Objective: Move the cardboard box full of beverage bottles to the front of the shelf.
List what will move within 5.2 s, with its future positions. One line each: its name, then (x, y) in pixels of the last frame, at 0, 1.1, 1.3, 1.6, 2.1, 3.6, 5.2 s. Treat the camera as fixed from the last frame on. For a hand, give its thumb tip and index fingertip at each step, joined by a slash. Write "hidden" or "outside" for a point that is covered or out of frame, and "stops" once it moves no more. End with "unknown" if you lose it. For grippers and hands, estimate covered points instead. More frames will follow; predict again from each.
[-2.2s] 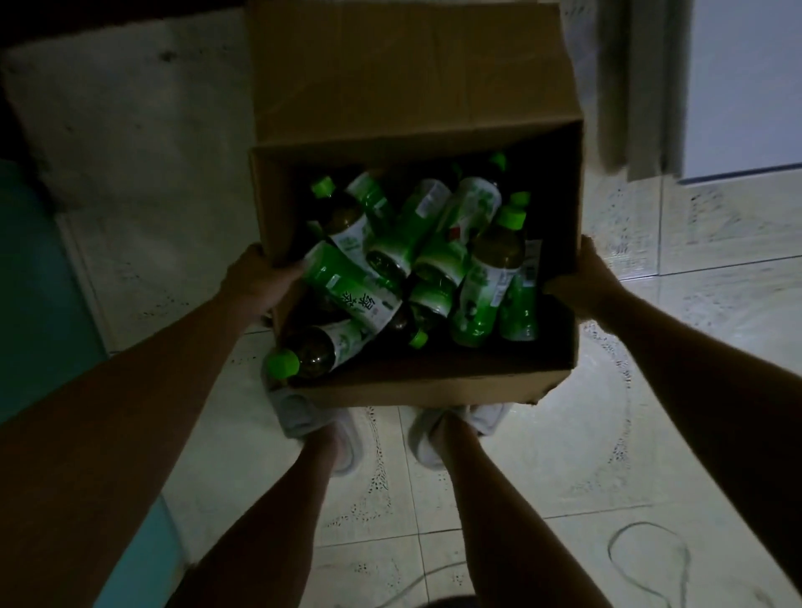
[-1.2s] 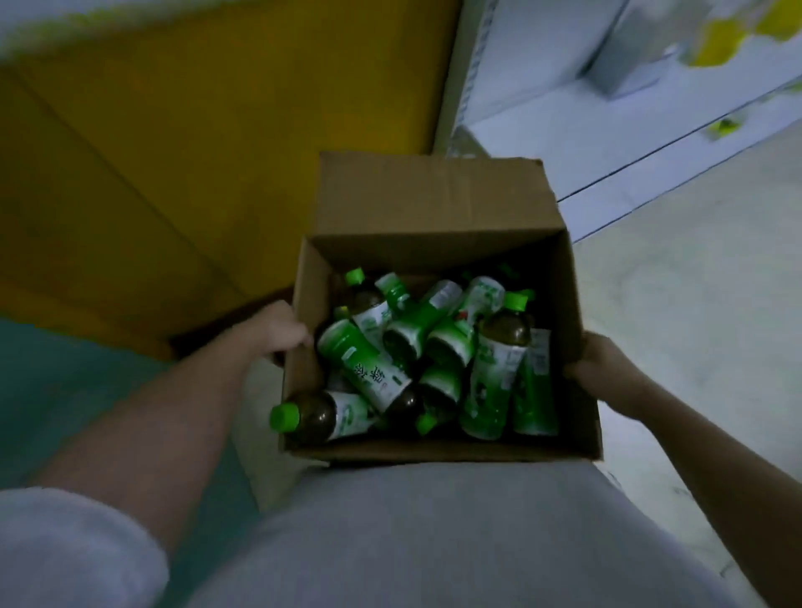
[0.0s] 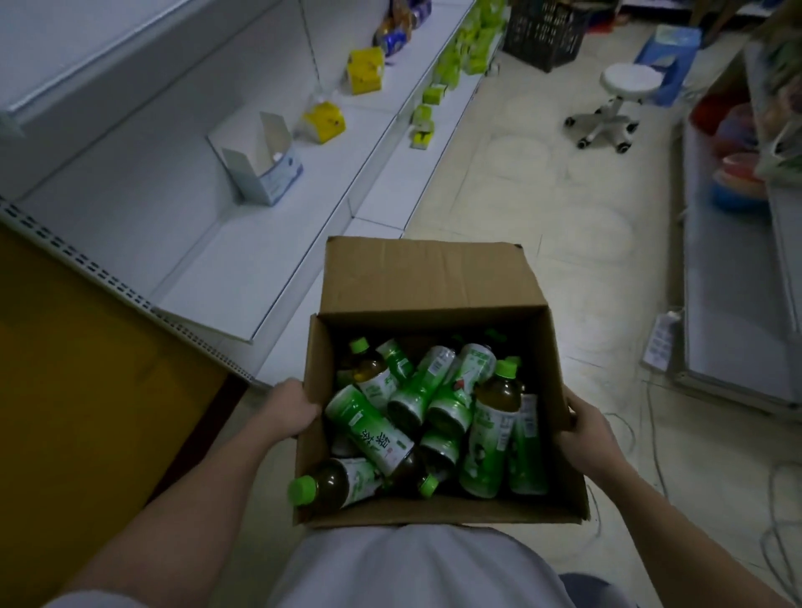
open cardboard box: (436, 411) (499, 251) (501, 214) (521, 173) (526, 130) (521, 44) (488, 152)
left hand: (315, 411)/(310, 417) (454, 156)/(449, 160) (473, 117)/(469, 121) (494, 76)/(490, 82) (500, 24)/(498, 30) outside (513, 108)/(514, 111)
right hand: (556, 426)/(541, 387) (603, 170)/(597, 155) (613, 125)/(603, 114) (624, 73)/(614, 64) (610, 23)/(603, 17) outside (523, 78)/(518, 77)

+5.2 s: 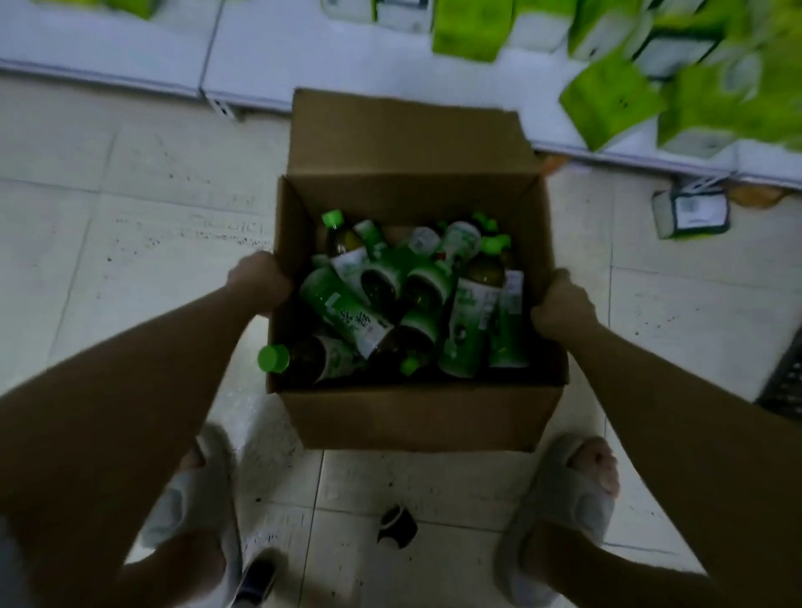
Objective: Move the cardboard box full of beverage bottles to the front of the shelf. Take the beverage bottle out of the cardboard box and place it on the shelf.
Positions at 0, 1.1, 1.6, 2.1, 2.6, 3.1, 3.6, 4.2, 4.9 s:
open cardboard box: (416, 288) (421, 276) (417, 267) stops
green tea bottle: (320, 359) (320, 359) (317, 348) (314, 338) (317, 240) (327, 186) (304, 109) hidden hidden
green tea bottle: (474, 311) (474, 311) (474, 311) (477, 299) (471, 247) (462, 201) (435, 32) hidden hidden
left hand: (291, 282)/(280, 288) (288, 242)/(274, 155) (336, 359)/(323, 332) (325, 344)/(322, 291) (329, 242)/(333, 211) (355, 177)/(339, 167) (322, 43)/(310, 38) unknown
right hand: (530, 307)/(550, 287) (597, 276)/(585, 295) (505, 351)/(506, 373) (447, 297)/(496, 295) (450, 228)/(502, 214) (438, 199)/(487, 175) (405, 6)/outside unknown

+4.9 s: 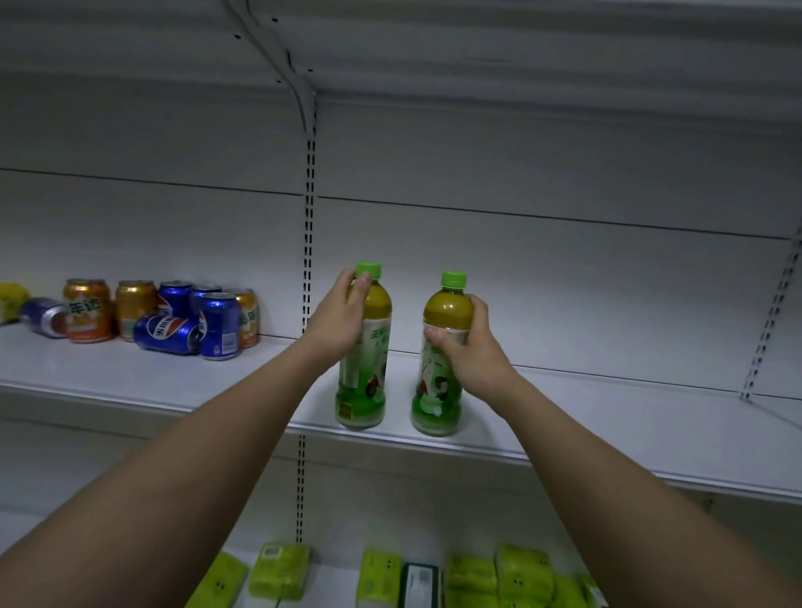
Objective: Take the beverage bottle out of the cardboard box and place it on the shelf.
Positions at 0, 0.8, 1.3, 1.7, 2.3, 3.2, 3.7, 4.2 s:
green tea bottle: (365, 349) (353, 336) (322, 313) stops
green tea bottle: (442, 355) (421, 344) (369, 316) (357, 306) stops
left hand: (366, 270)/(371, 274) (374, 378)/(340, 309) (338, 348)/(312, 302) (341, 349)/(314, 308) (334, 353)/(309, 310) (348, 405)/(340, 403) outside outside
right hand: (427, 326)/(454, 294) (404, 386)/(425, 350) (356, 349)/(378, 324) (343, 339)/(363, 319) (346, 347)/(363, 321) (368, 416)/(369, 418) outside outside

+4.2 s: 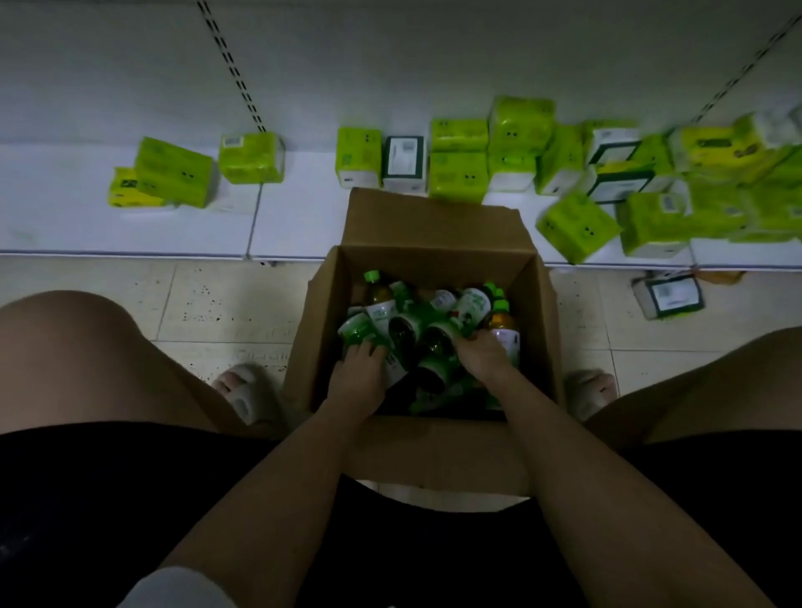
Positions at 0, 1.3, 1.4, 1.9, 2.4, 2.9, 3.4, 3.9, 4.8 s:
green tea bottle: (375, 353) (399, 363) (400, 352) (378, 277) outside hidden hidden hidden outside
green tea bottle: (459, 321) (466, 333) (469, 332) (477, 247) outside hidden hidden hidden outside
left hand: (379, 379)/(384, 345) (396, 372)/(391, 346) (406, 379)/(390, 347) (405, 272)/(389, 253) outside unknown
right hand: (449, 330)/(449, 342) (447, 333)/(461, 343) (449, 338)/(462, 342) (448, 280)/(473, 266) outside unknown

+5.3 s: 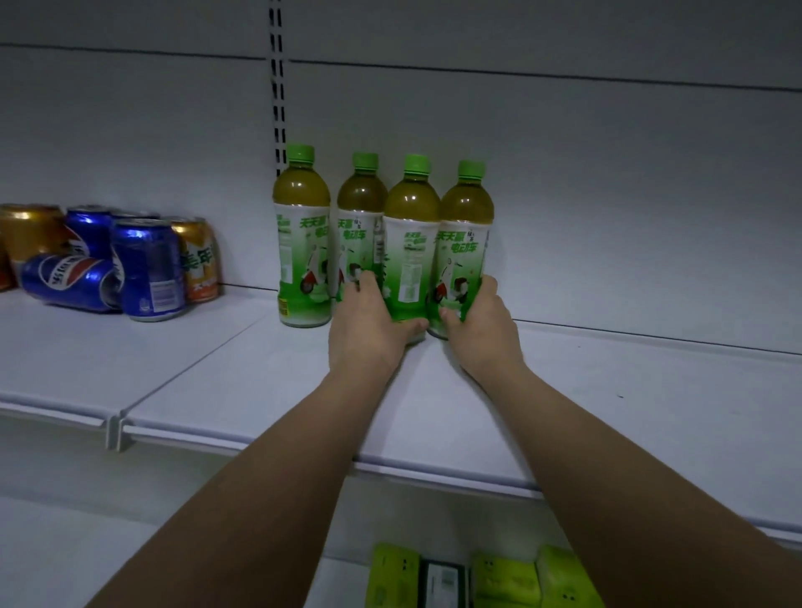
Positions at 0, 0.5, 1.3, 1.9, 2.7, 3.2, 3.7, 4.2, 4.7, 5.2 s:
green tea bottle: (461, 249) (463, 252) (524, 246) stops
left hand: (427, 322)/(377, 281) (407, 319)/(384, 288) (419, 334)/(397, 309) outside outside outside outside outside outside outside
right hand: (443, 307)/(467, 286) (456, 316)/(469, 284) (497, 319)/(502, 328) outside outside outside outside outside outside outside

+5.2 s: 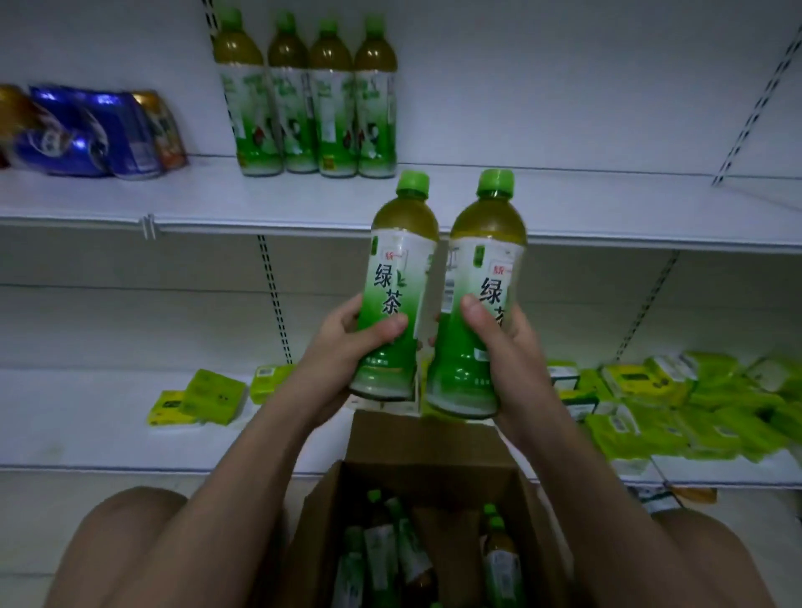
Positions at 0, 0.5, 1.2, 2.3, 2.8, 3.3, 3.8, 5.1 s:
green tea bottle: (396, 288) (361, 103) (384, 117) (405, 109) (412, 104) (416, 103) (415, 102) hidden
green tea bottle: (477, 295) (471, 131) (456, 117) (449, 109) (458, 107) (458, 108) (456, 105) hidden
left hand: (405, 327)/(407, 308) (415, 153)/(362, 107) (421, 160)/(372, 119) (417, 177)/(382, 138) (414, 172)/(390, 144) (411, 170)/(402, 153) (405, 159)/(400, 152) (387, 532)/(369, 521)
right hand: (455, 302)/(455, 289) (432, 137)/(456, 127) (424, 137)/(457, 116) (427, 159)/(456, 146) (437, 157)/(461, 145) (445, 162)/(463, 147) (452, 159)/(469, 146) (488, 574)/(515, 562)

